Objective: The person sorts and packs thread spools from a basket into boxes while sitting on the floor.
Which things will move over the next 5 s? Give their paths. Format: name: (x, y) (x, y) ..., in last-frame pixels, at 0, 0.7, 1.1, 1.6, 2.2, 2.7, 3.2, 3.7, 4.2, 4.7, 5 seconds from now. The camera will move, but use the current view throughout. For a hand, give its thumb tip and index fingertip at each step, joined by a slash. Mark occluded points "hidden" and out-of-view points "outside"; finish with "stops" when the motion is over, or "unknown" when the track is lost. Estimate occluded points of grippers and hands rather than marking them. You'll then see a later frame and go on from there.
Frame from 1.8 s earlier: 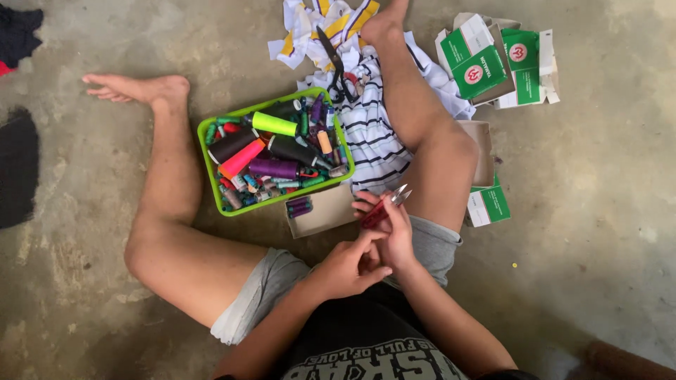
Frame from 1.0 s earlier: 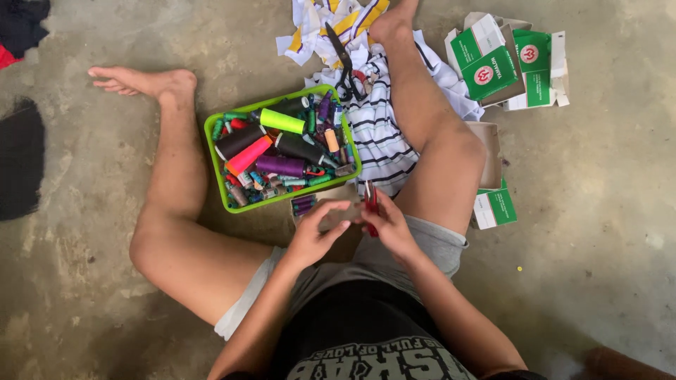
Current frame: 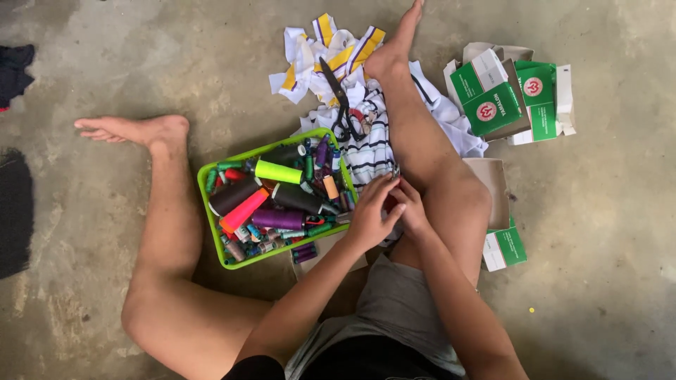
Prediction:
red-handled thread snips: (392, 196) (389, 184) (384, 184) (373, 186) (374, 181) (370, 192) stops
small purple thread spool: (322, 153) (322, 153) (322, 153) (322, 153) (331, 178) (342, 210) (335, 289) (368, 266) (364, 283) (374, 257) (387, 249)
left hand: (403, 203)/(399, 178) (396, 231)/(391, 208) (363, 210)/(357, 195) (315, 155)/(320, 147) (323, 161)/(326, 141) (342, 225)/(342, 192) (328, 310)/(343, 282) (335, 304)/(323, 265) (344, 302)/(347, 298) (332, 291)/(333, 291) (320, 236)/(319, 239)
right hand: (389, 189)/(386, 183) (385, 187)/(383, 179) (379, 187)/(387, 170) (373, 196)/(375, 173) (367, 192)/(371, 172) (379, 193)/(376, 184) (344, 286)/(341, 269) (375, 281)/(371, 258) (368, 291)/(365, 265) (380, 272)/(379, 253) (393, 261)/(392, 245)

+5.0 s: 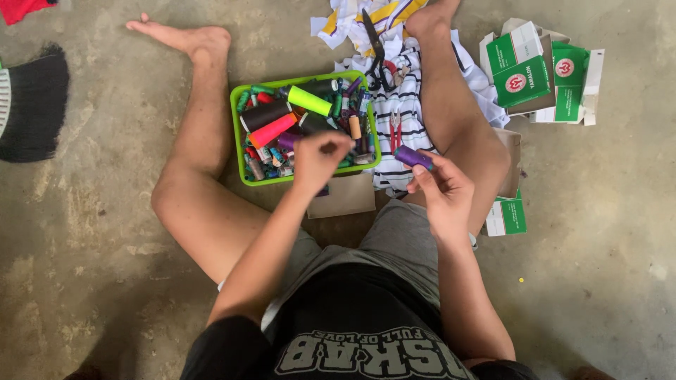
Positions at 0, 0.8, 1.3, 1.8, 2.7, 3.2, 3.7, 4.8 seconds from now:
small purple thread spool: (413, 158) (403, 159) (407, 160) (397, 166) (370, 183) (365, 191) (364, 185) (355, 182)
left hand: (351, 143)/(350, 144) (391, 166)/(386, 131) (373, 175)/(375, 157) (378, 189)/(373, 163) (377, 186)/(368, 169) (366, 197)/(366, 180) (357, 187)/(365, 186) (354, 186)/(360, 185)
right hand: (418, 167)/(419, 153) (408, 167)/(410, 153) (413, 165)/(412, 155) (411, 167)/(399, 162) (369, 194)/(375, 183) (379, 193)/(375, 192) (382, 189)/(377, 193) (369, 205)/(366, 205)

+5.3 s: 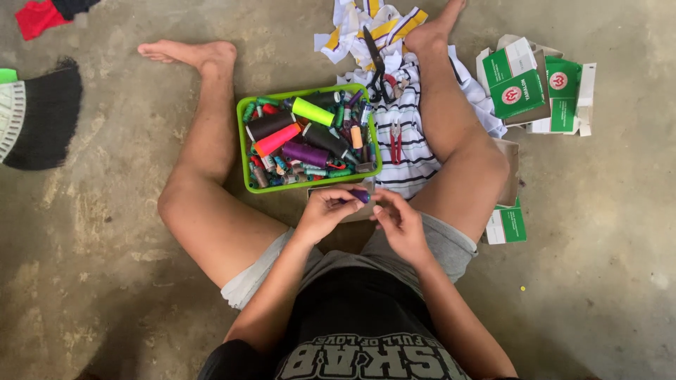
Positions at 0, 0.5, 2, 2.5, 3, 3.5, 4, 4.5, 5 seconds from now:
small purple thread spool: (359, 195) (364, 199) (398, 164) (390, 159) (374, 165) (368, 175) (368, 179) (369, 185) (337, 209)
left hand: (364, 204)/(363, 203) (369, 210)/(370, 208) (373, 203)/(373, 203) (385, 182)/(374, 162) (374, 180)/(366, 149) (369, 192)/(368, 161) (370, 195)/(370, 165) (367, 197)/(369, 171) (355, 187)/(357, 176)
right hand: (376, 208)/(374, 196) (372, 208)/(373, 192) (405, 177)/(408, 165) (401, 169)/(403, 157) (387, 175)/(387, 161) (382, 183)/(382, 166) (384, 181)/(376, 179) (383, 172)/(376, 196) (395, 147)/(400, 148)

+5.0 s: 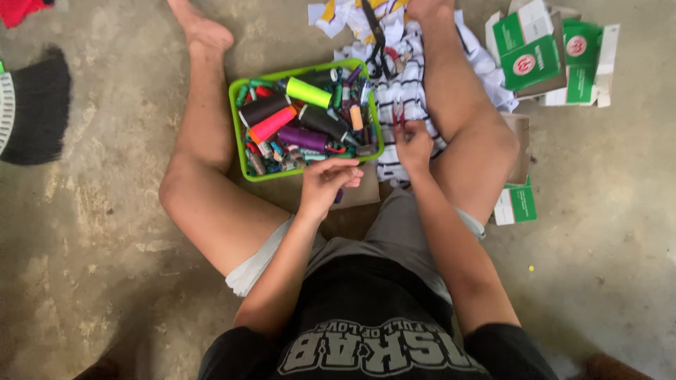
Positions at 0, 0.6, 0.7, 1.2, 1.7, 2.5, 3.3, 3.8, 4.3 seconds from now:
small purple thread spool: (338, 196) (352, 218) (354, 221) (351, 223) (426, 178) (393, 184) (392, 168) (363, 230) (367, 191)
left hand: (357, 173)/(358, 161) (342, 183)/(343, 173) (341, 183)/(343, 174) (326, 174)/(325, 165) (310, 189)/(311, 183) (387, 194)/(385, 171) (371, 191)/(382, 188) (358, 214)/(372, 218) (361, 196)/(370, 202)
right hand: (399, 127)/(404, 127) (355, 215)/(361, 217) (353, 222)/(351, 218) (354, 231)/(353, 224) (434, 180)/(416, 168) (386, 194)/(401, 174) (403, 173)/(397, 172) (368, 222)/(368, 208) (376, 196)/(383, 193)

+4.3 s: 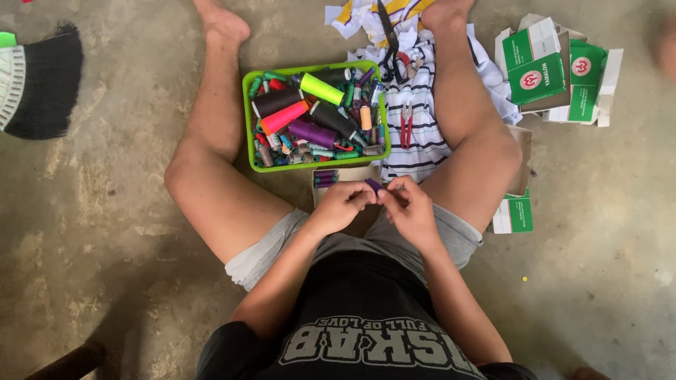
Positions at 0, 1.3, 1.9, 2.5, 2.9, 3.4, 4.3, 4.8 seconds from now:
red-handled thread snips: (407, 125) (407, 125) (407, 125) (407, 125) (407, 125) (407, 125) (417, 124) (386, 174)
small purple thread spool: (373, 188) (370, 180) (372, 175) (376, 170) (378, 173) (377, 171) (365, 134) (359, 137)
left hand: (367, 192)/(375, 199) (367, 187)/(382, 186) (358, 185)/(357, 205) (358, 176)/(364, 181) (359, 178)/(362, 163) (359, 175)/(363, 163) (348, 141)/(355, 131) (342, 146)/(347, 137)
right hand: (381, 193)/(388, 191) (385, 174)/(379, 188) (386, 176)/(382, 176) (390, 172)/(387, 167) (394, 169)/(388, 172) (401, 156)/(384, 169) (415, 128)/(424, 127) (396, 159)/(387, 189)

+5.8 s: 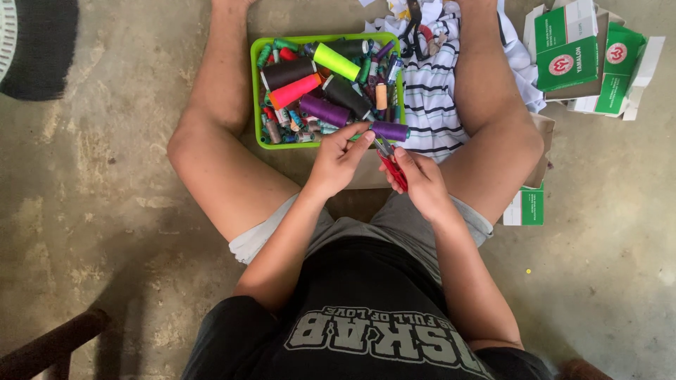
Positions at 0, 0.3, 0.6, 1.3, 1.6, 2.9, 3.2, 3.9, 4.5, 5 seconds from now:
red-handled thread snips: (392, 165) (395, 168) (400, 173) (401, 187) (439, 165) (390, 152) (353, 172) (342, 171) (401, 163) (411, 155)
small purple thread spool: (390, 131) (396, 136) (397, 141) (398, 138) (406, 147) (368, 157) (342, 181) (334, 170) stops
left hand: (367, 136)/(374, 127) (375, 138)/(383, 129) (376, 140)/(386, 130) (375, 142)/(384, 130) (382, 149)/(390, 134) (313, 148)/(314, 162) (317, 152)/(315, 170) (331, 163)/(329, 178) (363, 126)/(373, 103) (390, 123)/(388, 82)
right hand: (400, 149)/(385, 171) (405, 153)/(386, 172) (408, 157)/(389, 174) (409, 172)/(393, 188) (407, 158)/(418, 144) (375, 163)/(383, 167) (347, 184)/(358, 184) (338, 180)/(351, 173) (384, 158)/(374, 161) (385, 150)/(383, 147)

